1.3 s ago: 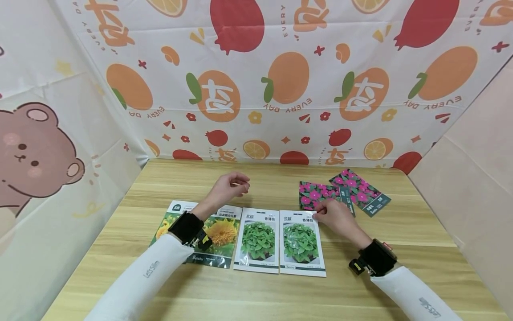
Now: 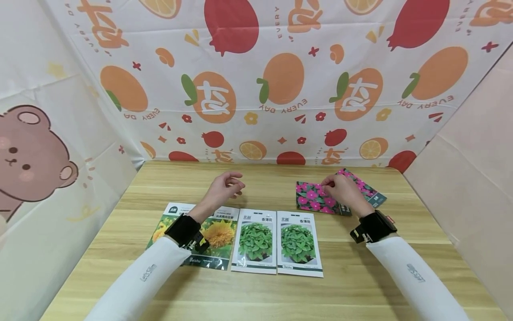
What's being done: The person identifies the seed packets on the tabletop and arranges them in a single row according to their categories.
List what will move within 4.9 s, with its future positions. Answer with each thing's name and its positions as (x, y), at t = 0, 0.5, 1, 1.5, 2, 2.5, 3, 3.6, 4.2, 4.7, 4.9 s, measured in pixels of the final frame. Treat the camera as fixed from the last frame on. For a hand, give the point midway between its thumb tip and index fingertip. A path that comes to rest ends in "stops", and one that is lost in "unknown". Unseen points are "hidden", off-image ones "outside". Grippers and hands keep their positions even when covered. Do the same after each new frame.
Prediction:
pink flower seed packet: (322, 199) (322, 199) (322, 199) (321, 199) (322, 195) (321, 188) (314, 182) (305, 183) (295, 183) (291, 184) (291, 187)
left hand: (238, 181) (241, 182) (244, 184) (244, 184) (242, 182) (242, 181) (250, 180) (260, 178) (265, 178) stops
right hand: (323, 189) (322, 186) (317, 190) (318, 189) (321, 181) (322, 174) (322, 170) (317, 171) (308, 174) (306, 177) (305, 178)

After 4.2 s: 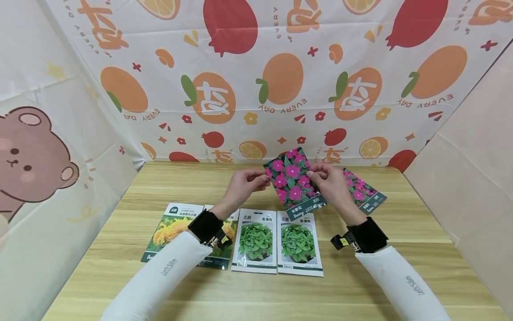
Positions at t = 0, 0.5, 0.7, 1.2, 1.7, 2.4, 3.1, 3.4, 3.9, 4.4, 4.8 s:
pink flower seed packet: (294, 183) (290, 184) (289, 187) (288, 200) (289, 205) (304, 209) (327, 227) (335, 231) (340, 239) stops
left hand: (265, 177) (265, 176) (265, 176) (265, 186) (267, 189) (258, 186) (242, 181) (235, 180) (232, 180) (228, 180) (227, 180)
right hand: (308, 174) (305, 177) (305, 178) (305, 178) (306, 182) (321, 189) (343, 206) (352, 212) (356, 219) (357, 223) (365, 199)

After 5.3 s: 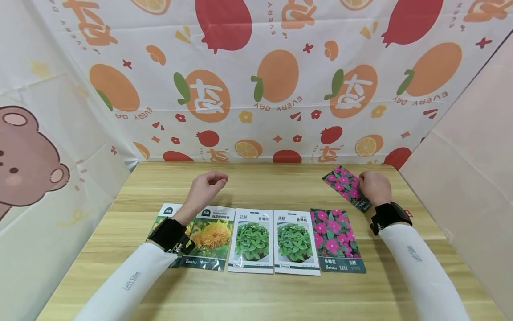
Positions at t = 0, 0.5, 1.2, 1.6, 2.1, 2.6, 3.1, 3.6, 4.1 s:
pink flower seed packet: (351, 187) (351, 188) (351, 187) (352, 188) (360, 189) (367, 189) (376, 195) (381, 212) (381, 230)
right hand: (362, 181) (361, 187) (361, 188) (368, 185) (377, 183) (387, 185) (400, 193) (404, 210) (404, 226)

